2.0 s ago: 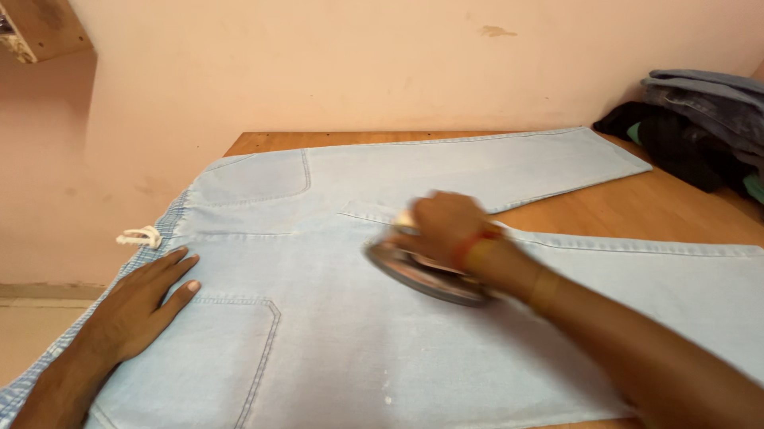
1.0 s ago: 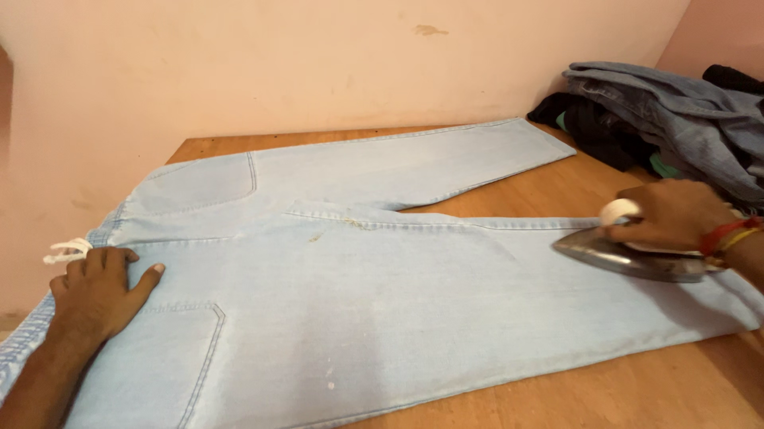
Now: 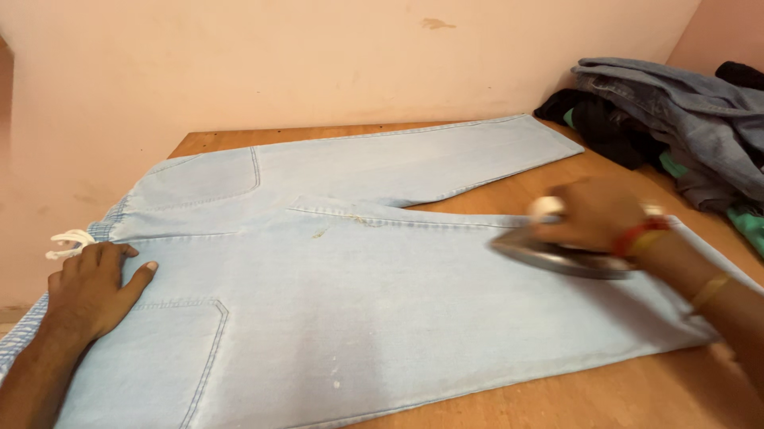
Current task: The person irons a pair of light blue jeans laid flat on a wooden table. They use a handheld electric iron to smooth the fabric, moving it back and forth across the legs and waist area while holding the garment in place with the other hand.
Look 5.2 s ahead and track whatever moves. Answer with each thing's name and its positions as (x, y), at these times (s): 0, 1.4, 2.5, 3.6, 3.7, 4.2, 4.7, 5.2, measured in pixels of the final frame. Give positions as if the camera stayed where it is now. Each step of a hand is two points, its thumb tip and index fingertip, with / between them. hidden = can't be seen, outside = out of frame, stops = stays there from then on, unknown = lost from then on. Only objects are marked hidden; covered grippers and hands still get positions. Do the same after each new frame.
metal electric iron with cream handle: (563, 250) (429, 288) (299, 309) (556, 321) (477, 345) (311, 376) (671, 282) (720, 301)
left hand: (151, 271)/(129, 255) (166, 265)/(160, 246) (166, 263)/(159, 248) (174, 260)/(166, 245) (174, 261)/(166, 244) (169, 262)/(164, 247) (176, 262)/(169, 244) (176, 264)/(167, 248)
right hand: (530, 233)/(553, 213) (385, 276)/(431, 251) (244, 285)/(283, 270) (547, 318)/(551, 283) (456, 343)/(464, 298) (255, 384)/(311, 342) (638, 257)/(648, 250) (707, 293)/(712, 274)

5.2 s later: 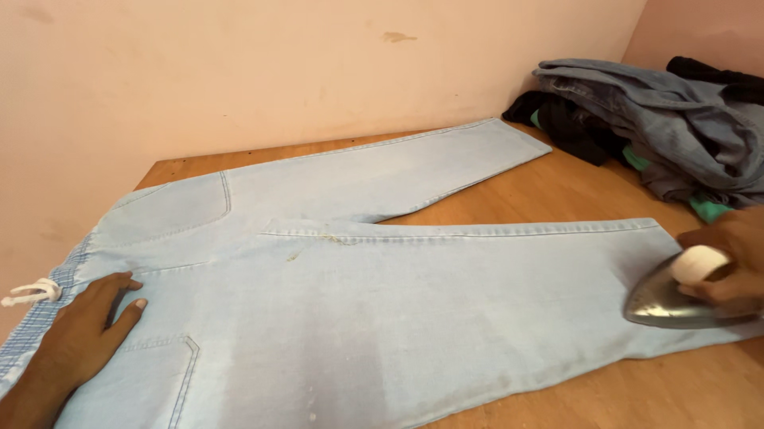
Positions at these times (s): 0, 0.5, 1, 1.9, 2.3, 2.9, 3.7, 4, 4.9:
metal electric iron with cream handle: (695, 293) (672, 304) (641, 272) (617, 148) (619, 147) (626, 145) (380, 310) (384, 313) (424, 305)
right hand: (682, 287)/(685, 266) (658, 296)/(654, 267) (629, 270)/(636, 244) (668, 110)/(683, 126) (614, 279)/(612, 233) (651, 144)/(677, 129) (337, 285)/(341, 254) (348, 284)/(349, 274) (384, 292)/(411, 280)

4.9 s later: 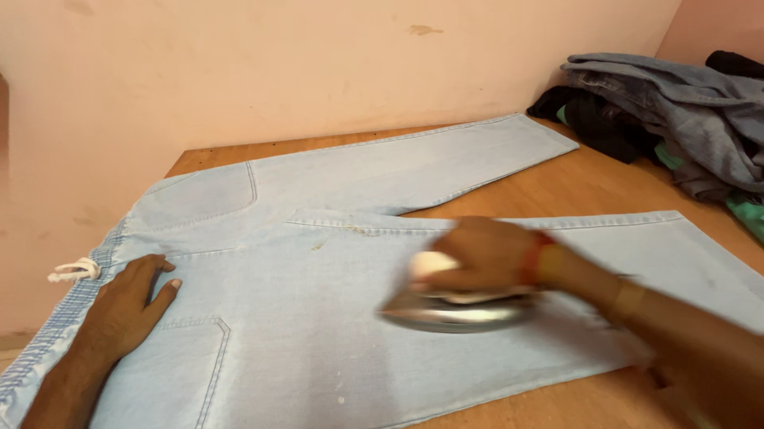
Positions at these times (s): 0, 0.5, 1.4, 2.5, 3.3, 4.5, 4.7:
metal electric iron with cream handle: (460, 302) (311, 278) (505, 314) (561, 340) (416, 390) (533, 347) (530, 313)
left hand: (175, 283)/(164, 268) (174, 287)/(168, 269) (177, 286)/(169, 270) (177, 424)/(171, 361) (139, 425)/(168, 362) (170, 399)/(165, 361) (232, 300)/(229, 271)
right hand: (420, 287)/(445, 276) (257, 260)/(301, 251) (469, 305)/(495, 289) (524, 321)/(563, 320) (370, 377)/(403, 363) (478, 322)/(505, 320) (482, 288)/(514, 291)

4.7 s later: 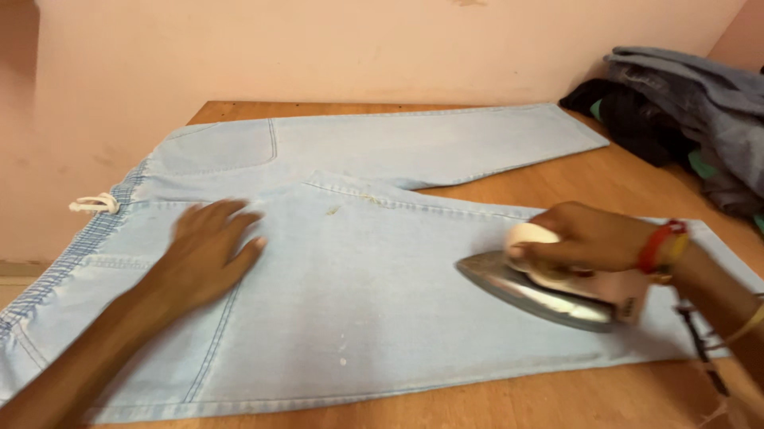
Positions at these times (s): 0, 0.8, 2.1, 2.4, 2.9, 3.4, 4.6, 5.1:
metal electric iron with cream handle: (549, 285) (488, 282) (624, 290) (645, 257) (712, 271) (689, 297) (681, 265) (550, 255)
left hand: (257, 244)/(255, 218) (287, 216)/(284, 189) (292, 218)/(288, 192) stops
right hand: (505, 257)/(533, 266) (454, 235)/(496, 255) (590, 251)/(616, 259) (610, 214)/(638, 214) (680, 236)/(706, 236) (670, 267)/(685, 265) (664, 239)/(682, 234) (528, 229)/(546, 224)

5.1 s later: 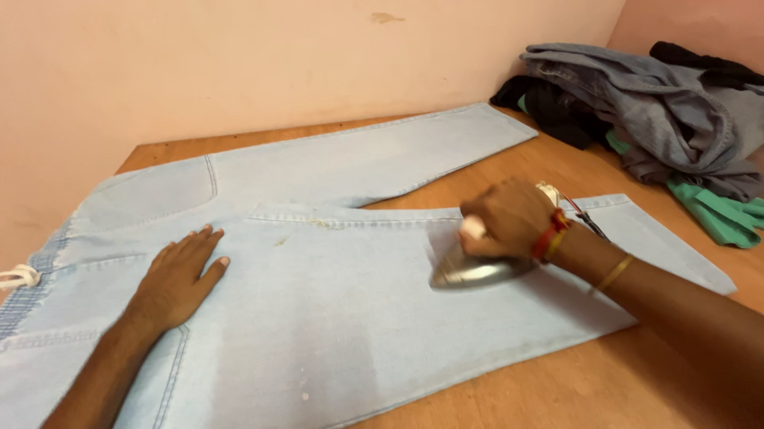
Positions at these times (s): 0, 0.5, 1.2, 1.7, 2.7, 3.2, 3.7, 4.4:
metal electric iron with cream handle: (487, 259) (513, 288) (449, 249) (365, 313) (360, 278) (256, 345) (243, 271) (448, 253)
left hand: (224, 264)/(218, 234) (226, 262)/(216, 233) (223, 265)/(216, 234) (222, 258)/(211, 228) (217, 260)/(211, 231) (207, 256)/(212, 231) (159, 230)/(184, 218) (202, 271)/(212, 242)
right hand: (462, 236)/(479, 227) (470, 247)/(511, 250) (405, 203)/(444, 216) (317, 297)/(365, 280) (325, 257)/(357, 243) (199, 340)/(257, 308) (189, 248)/(234, 247) (408, 214)/(444, 220)

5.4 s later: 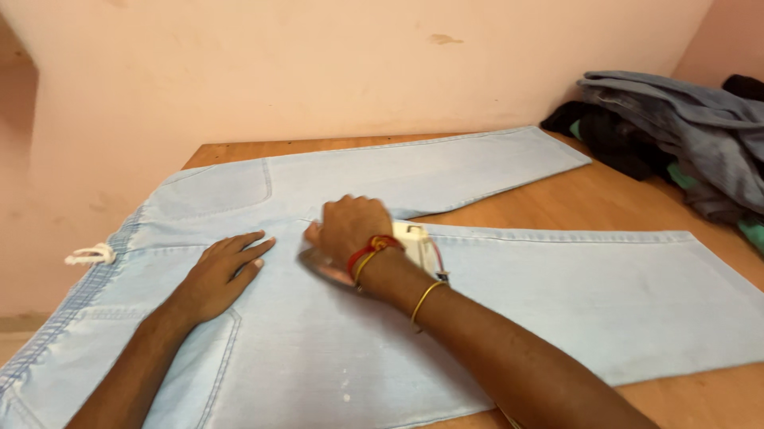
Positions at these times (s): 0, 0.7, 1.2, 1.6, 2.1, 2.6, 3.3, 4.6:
metal electric iron with cream handle: (352, 262) (604, 283) (433, 345) (353, 390) (676, 310) (564, 329) (525, 351) (746, 307)
left hand: (258, 264)/(273, 242) (260, 261)/(271, 244) (259, 263)/(270, 244) (258, 263)/(271, 242) (263, 263)/(274, 243) (262, 263)/(272, 245) (255, 264)/(270, 243) (197, 299)/(198, 268)
right hand: (311, 224)/(339, 235) (561, 232)/(606, 248) (380, 319)/(427, 315) (288, 386)/(352, 368) (647, 278)/(670, 277) (541, 306)/(558, 289) (504, 328)/(526, 314) (709, 292)/(711, 286)

